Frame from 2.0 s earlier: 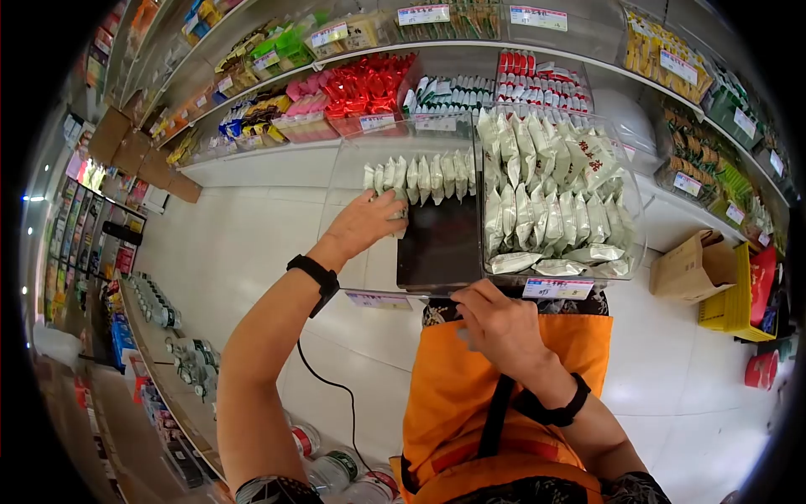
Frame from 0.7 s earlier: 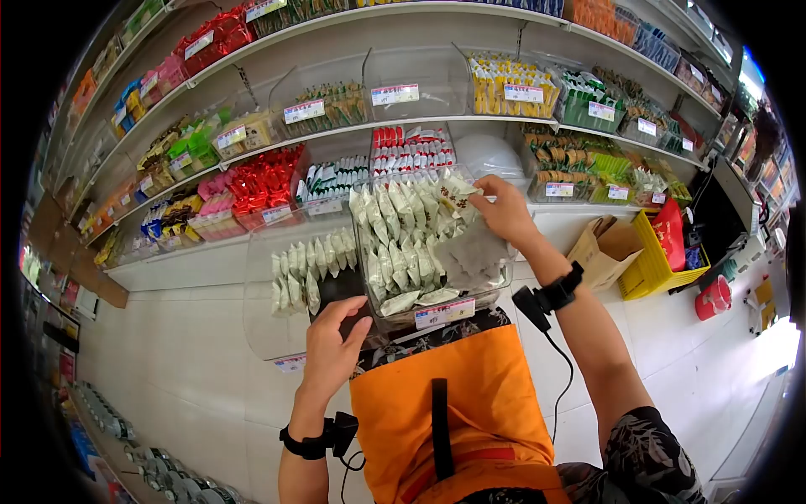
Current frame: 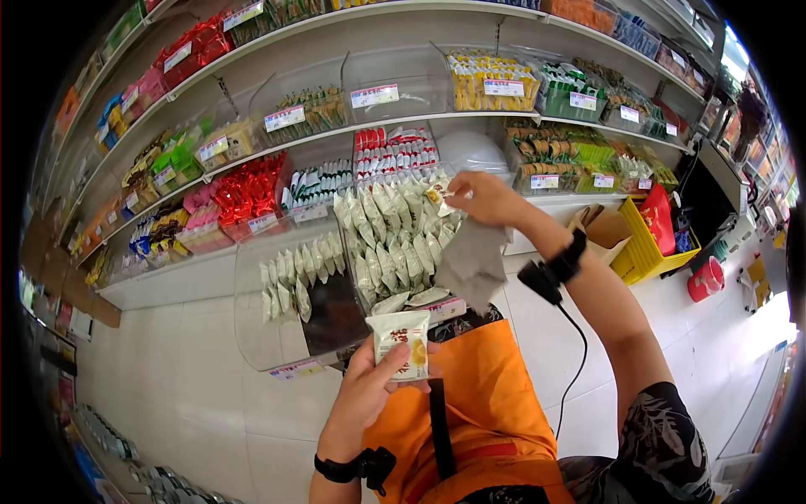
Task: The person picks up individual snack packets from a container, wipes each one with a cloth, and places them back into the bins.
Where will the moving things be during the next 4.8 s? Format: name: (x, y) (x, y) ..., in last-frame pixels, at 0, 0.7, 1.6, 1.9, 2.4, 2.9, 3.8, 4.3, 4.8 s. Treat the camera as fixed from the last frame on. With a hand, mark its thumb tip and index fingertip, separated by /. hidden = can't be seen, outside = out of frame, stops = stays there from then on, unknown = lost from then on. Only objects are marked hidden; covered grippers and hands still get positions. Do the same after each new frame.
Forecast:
grey wiping cloth: (472, 265) (477, 241) (459, 276) (453, 265) (475, 252) (486, 337) (379, 377) hidden hidden
pale green snack packet: (438, 197) (448, 180) (413, 348) (409, 347) (403, 350) (416, 361) hidden hidden hidden
pale green snack packet: hidden hidden hidden (422, 206) (433, 221) (434, 348) (326, 294) (320, 283) (332, 300)
left hand: (402, 344)/(416, 326) (378, 344)/(400, 332) (416, 358)/(416, 320) (396, 351)/(398, 321) (385, 353)/(388, 316) (413, 335)/(409, 311) (332, 289)/(301, 283) (330, 297)/(296, 269) (316, 319)/(337, 298)
right hand: (447, 204)/(452, 191) (455, 200)/(464, 180) (417, 234)/(414, 216) (417, 218)/(418, 204) (453, 211)/(446, 198) (433, 320)/(428, 314) (373, 368)/(361, 341) (369, 362)/(359, 341) (369, 359)/(360, 340)

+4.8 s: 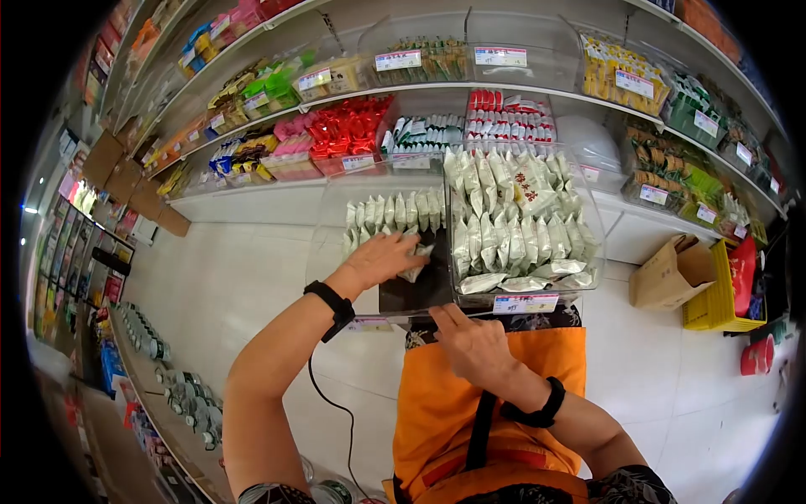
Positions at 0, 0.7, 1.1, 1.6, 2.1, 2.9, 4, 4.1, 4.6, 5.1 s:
grey wiping cloth: hidden hidden hidden (515, 344) (565, 260) (570, 378) (591, 314) (577, 324) (540, 279) (537, 259)
pale green snack packet: (418, 260) (409, 247) stops
pale green snack packet: (531, 184) (531, 184) (531, 184) (531, 184) (533, 182) (514, 347) (475, 320) (481, 330) (473, 308) (475, 332)
pale green snack packet: hidden hidden hidden hidden hidden hidden (529, 275) (520, 292) (472, 343) (482, 340)
left hand: (396, 274)/(425, 258) (402, 260)/(411, 241) (389, 258)/(412, 232) (385, 268)/(417, 237) (399, 261)/(410, 225) (513, 342)/(528, 321) (444, 283)/(497, 292) (454, 277)/(510, 289) (456, 315)/(483, 310) (477, 342)/(482, 308)
right hand: (442, 334)/(440, 311) (451, 335)/(442, 312) (452, 336)/(440, 311) (489, 296)/(487, 256) (534, 197)/(552, 176) (530, 324)/(533, 319) (555, 239)/(536, 234) (541, 255)/(523, 248) (510, 212)/(524, 197) (509, 208)/(536, 189)

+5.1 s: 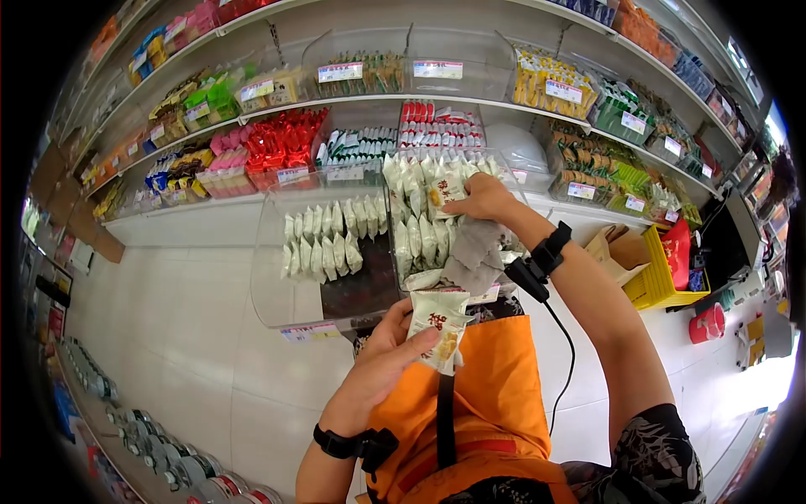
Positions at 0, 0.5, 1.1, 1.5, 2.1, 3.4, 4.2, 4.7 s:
grey wiping cloth: (475, 255) (520, 336) (492, 351) (412, 378) (406, 363) stops
pale green snack packet: (431, 318) (439, 344) (405, 339) hidden hidden hidden hidden hidden
pale green snack packet: (437, 328) (445, 320) (408, 316) hidden hidden hidden hidden hidden
pale green snack packet: (446, 194) (445, 281) (414, 291) (354, 234) hidden hidden hidden (374, 244)
pale green snack packet: hidden hidden hidden hidden hidden hidden (432, 183) (374, 137)
left hand: (433, 328)/(432, 299) (444, 356)/(449, 306) (412, 349)/(396, 292) (358, 224)/(323, 215) (387, 235)/(362, 226) (378, 265)/(382, 258) (420, 198)/(428, 188) (352, 104)/(358, 110)
right hand: (446, 208)/(469, 190) (473, 292)/(463, 262) (448, 309)/(433, 270) (382, 347)/(374, 321) (381, 331)/(377, 321) (384, 331)/(384, 326) stops

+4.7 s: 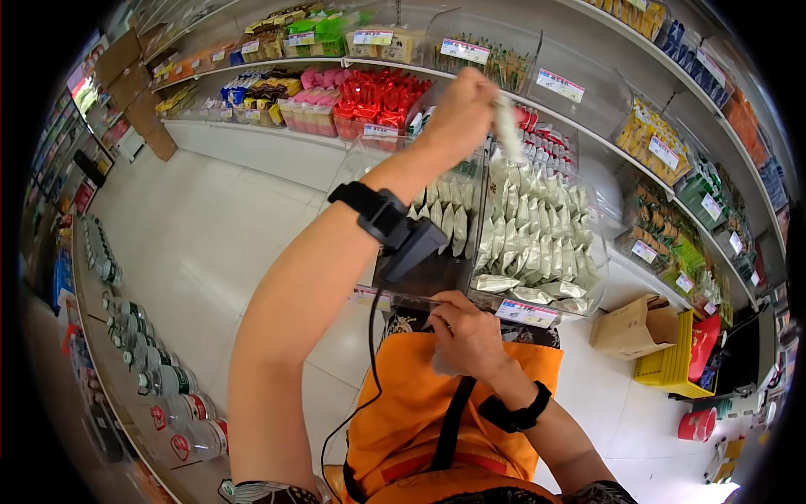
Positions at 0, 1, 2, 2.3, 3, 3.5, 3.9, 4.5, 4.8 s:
pale green snack packet: (506, 127) (461, 212) (461, 210) (467, 216) (467, 217) (448, 201) (394, 267) (410, 264) (412, 263)
left hand: (497, 86)/(498, 94) (462, 219)/(451, 215) (468, 221)/(449, 220) (469, 233)/(452, 229) (462, 246)/(452, 223) (452, 212)/(440, 201) (384, 273)/(383, 258) (402, 266)/(394, 253) (405, 268)/(395, 255)

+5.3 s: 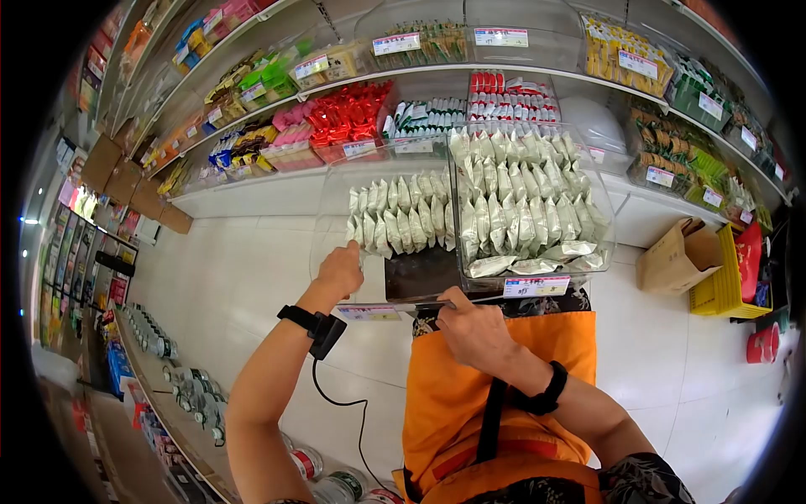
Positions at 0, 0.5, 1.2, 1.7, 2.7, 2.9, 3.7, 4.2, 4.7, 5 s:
grey wiping cloth: hidden hidden (604, 299) (610, 310) (591, 347) (588, 351) (577, 365) (597, 307) (602, 387) (584, 380)
pale green snack packet: hidden (460, 146) (460, 146) (478, 127) (536, 333) (540, 372) hidden hidden hidden hidden
pale green snack packet: (583, 262) (583, 262) (580, 266) (581, 264) (557, 321) (541, 335) (508, 331) (520, 351) (522, 335) hidden
pale green snack packet: (570, 248) (570, 248) (570, 248) (570, 248) (570, 248) (570, 248) (570, 248) (571, 253) (554, 372) (538, 376)
left hand: (355, 274)/(351, 259) (353, 276)/(346, 277) (419, 181)/(439, 150) (470, 134)/(463, 121) (510, 293)/(551, 303) (521, 304)/(562, 318) (527, 346)/(518, 314) (524, 346)/(521, 305) (531, 330)/(536, 303) (531, 351)/(540, 326)
right hand: (453, 323)/(456, 323) (451, 322)/(456, 318) (600, 250)/(598, 244) (596, 274)/(597, 262) (577, 323)/(574, 310) (546, 366)/(530, 359) (575, 313)/(572, 292) (586, 261)/(590, 243) (563, 370)/(557, 341) (539, 366)/(532, 344)

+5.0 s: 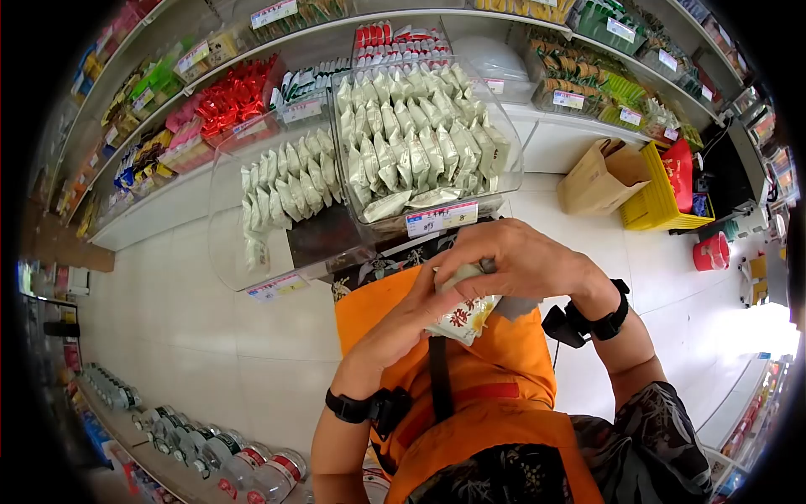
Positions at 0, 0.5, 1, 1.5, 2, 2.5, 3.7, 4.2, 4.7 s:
grey wiping cloth: (516, 304) (479, 333) (484, 319) (446, 332) (459, 304) (365, 316) hidden (481, 230) (500, 220)
pale green snack packet: (463, 310) (437, 340) (403, 295) (394, 271) (257, 220) (285, 235) (284, 248) stops
pale green snack packet: (433, 198) (433, 198) (433, 198) (433, 198) (433, 198) (433, 198) (433, 198) (434, 197) (449, 175)
left hand: (446, 284)/(456, 258) (423, 326)/(441, 288) (395, 307)/(388, 239) (409, 282)/(362, 244) (275, 230)/(228, 215) (293, 247)/(252, 220) (265, 274)/(294, 234) (278, 263)/(295, 239) (264, 253)/(285, 229)
right hand: (459, 297)/(445, 276) (419, 314)/(397, 298) (437, 302)/(430, 230) (424, 298)/(428, 260) (442, 257)/(437, 221) (341, 277)/(331, 258) (354, 272)/(338, 248) (468, 188)/(461, 174) (485, 160)/(483, 162)

